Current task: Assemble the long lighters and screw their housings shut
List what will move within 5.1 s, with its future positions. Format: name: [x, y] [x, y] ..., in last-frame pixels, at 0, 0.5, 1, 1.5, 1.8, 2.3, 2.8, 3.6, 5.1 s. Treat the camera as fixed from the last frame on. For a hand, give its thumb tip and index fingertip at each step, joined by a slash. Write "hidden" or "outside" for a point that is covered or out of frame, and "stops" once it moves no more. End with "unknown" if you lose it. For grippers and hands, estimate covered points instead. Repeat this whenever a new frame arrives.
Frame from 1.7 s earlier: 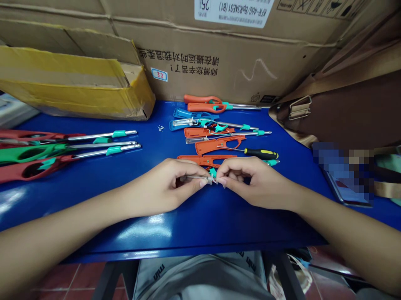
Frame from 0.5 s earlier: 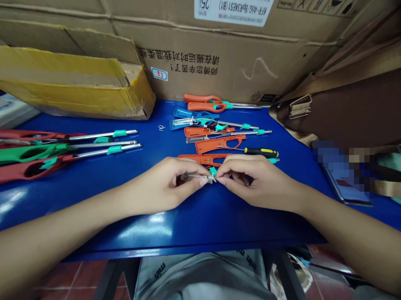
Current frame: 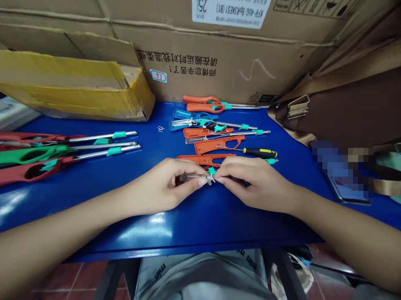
left hand: [211, 184]/[213, 188] [209, 186]/[213, 189] [209, 182]/[211, 187] [211, 186]/[210, 192] [210, 184]/[212, 188] [210, 184]/[213, 189] [202, 177]/[213, 176] [198, 181]/[199, 184] [200, 183]/[196, 184]
right hand: [221, 179]/[215, 184] [219, 181]/[214, 187] [221, 180]/[215, 184] [220, 181]/[213, 184] [221, 181]/[215, 183] [222, 183]/[216, 183] [224, 175]/[217, 174] [226, 174]/[223, 175] [228, 177]/[229, 181]

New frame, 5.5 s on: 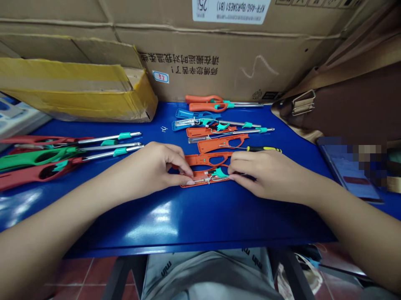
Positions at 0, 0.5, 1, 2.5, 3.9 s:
orange housing cover half: [206, 158] [206, 158] [206, 158] [203, 159] [210, 174]
left hand: [194, 182]/[195, 180] [198, 182]/[197, 179] [202, 181]/[211, 181] [188, 165]/[185, 166] [200, 184]/[202, 173]
right hand: [232, 175]/[235, 179] [231, 176]/[234, 181] [229, 177]/[233, 182] [241, 175]/[240, 180] [227, 182]/[223, 169]

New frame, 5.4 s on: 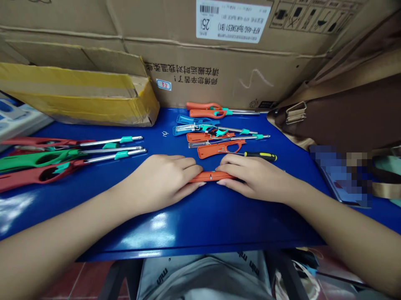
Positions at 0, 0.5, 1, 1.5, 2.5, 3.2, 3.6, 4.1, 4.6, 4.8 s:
orange long lighter body: [212, 178] [214, 175] [217, 167] [213, 173] [214, 176] [212, 160] [214, 168] [215, 176] [224, 186] [226, 188]
orange housing cover half: [208, 175] [211, 171] [213, 171] [210, 176] [210, 178] [208, 162] [209, 171] hidden hidden hidden
black and yellow screwdriver: [256, 155] [256, 155] [256, 155] [256, 155] [256, 155] hidden hidden hidden [247, 135] [213, 148]
left hand: [202, 182]/[194, 179] [203, 180]/[192, 181] [207, 165]/[195, 182] [207, 187]/[211, 176] [200, 185]/[212, 177] [190, 149]/[186, 158] [197, 171]/[203, 167] [195, 184]/[198, 181] [202, 202]/[206, 191] [205, 206]/[206, 195]
right hand: [221, 182]/[220, 178] [224, 179]/[231, 179] [231, 170]/[230, 160] [233, 172]/[232, 168] [233, 178]/[227, 176] [229, 171]/[240, 175] [234, 171]/[241, 170] [236, 167]/[238, 158] [246, 147]/[246, 146] [219, 153]/[216, 151]

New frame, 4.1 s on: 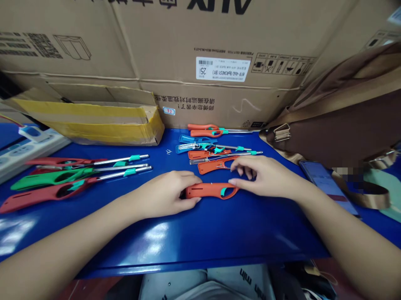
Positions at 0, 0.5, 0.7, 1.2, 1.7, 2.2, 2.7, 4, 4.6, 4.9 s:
orange long lighter body: [215, 191] [223, 200] [225, 202] [224, 201] [226, 198] [231, 196] stops
black and yellow screwdriver: hidden [239, 155] [212, 166] [189, 161] [225, 152] [244, 152] [239, 157] [239, 166] [235, 170] [236, 169]
left hand: [197, 198]/[199, 195] [204, 215]/[207, 204] [206, 219]/[207, 209] [206, 218]/[202, 211] [209, 211]/[212, 198] [211, 194]/[213, 190] [208, 204]/[214, 193] [202, 190]/[204, 192] [199, 189]/[199, 193] [199, 189]/[199, 192]
right hand: [233, 182]/[235, 173] [240, 164]/[241, 163] [217, 169]/[215, 168] [192, 164]/[191, 163] [223, 147]/[225, 147] [242, 141]/[251, 152] [231, 155]/[235, 159] [242, 154]/[246, 161] [238, 157]/[242, 165] [238, 158]/[241, 166]

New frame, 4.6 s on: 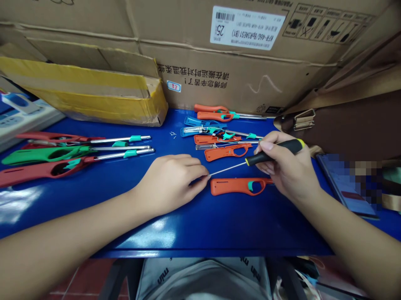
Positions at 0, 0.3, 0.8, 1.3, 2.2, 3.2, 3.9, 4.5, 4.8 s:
black and yellow screwdriver: [259, 157] [260, 157] [264, 155] [264, 152] [269, 137] [258, 157] [262, 159] [260, 160] [256, 161]
small silver screw: [209, 175] [209, 175] [212, 173] [214, 172] [221, 176] [220, 191] stops
left hand: [206, 177]/[205, 181] [206, 176]/[205, 180] [210, 175]/[213, 178] [213, 175]/[217, 177] [217, 198]/[226, 182] [221, 200]/[225, 184] stops
right hand: [257, 143]/[261, 153] [257, 144]/[259, 154] [261, 139]/[267, 150] [262, 134]/[263, 149] [262, 124]/[269, 113] [244, 156]/[253, 138] [243, 160]/[255, 138] [240, 165]/[253, 141] [238, 167]/[250, 141]

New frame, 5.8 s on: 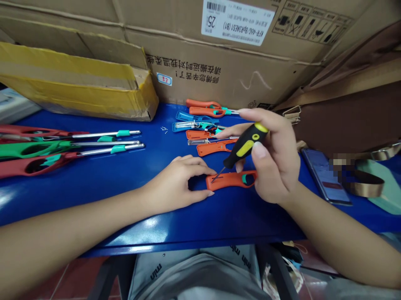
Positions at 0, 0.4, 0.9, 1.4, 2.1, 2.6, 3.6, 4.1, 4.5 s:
black and yellow screwdriver: [240, 149] [238, 148] [242, 150] [248, 158] [244, 154] [252, 164] [243, 152] [249, 161] [250, 168]
right hand: [249, 151]/[240, 115] [245, 152]/[234, 111] [236, 160]/[235, 121] [233, 165]/[233, 149] [246, 161]/[239, 114] [231, 175]/[228, 147] [250, 151]/[232, 122] [239, 171]/[231, 137] [255, 181]/[245, 139]

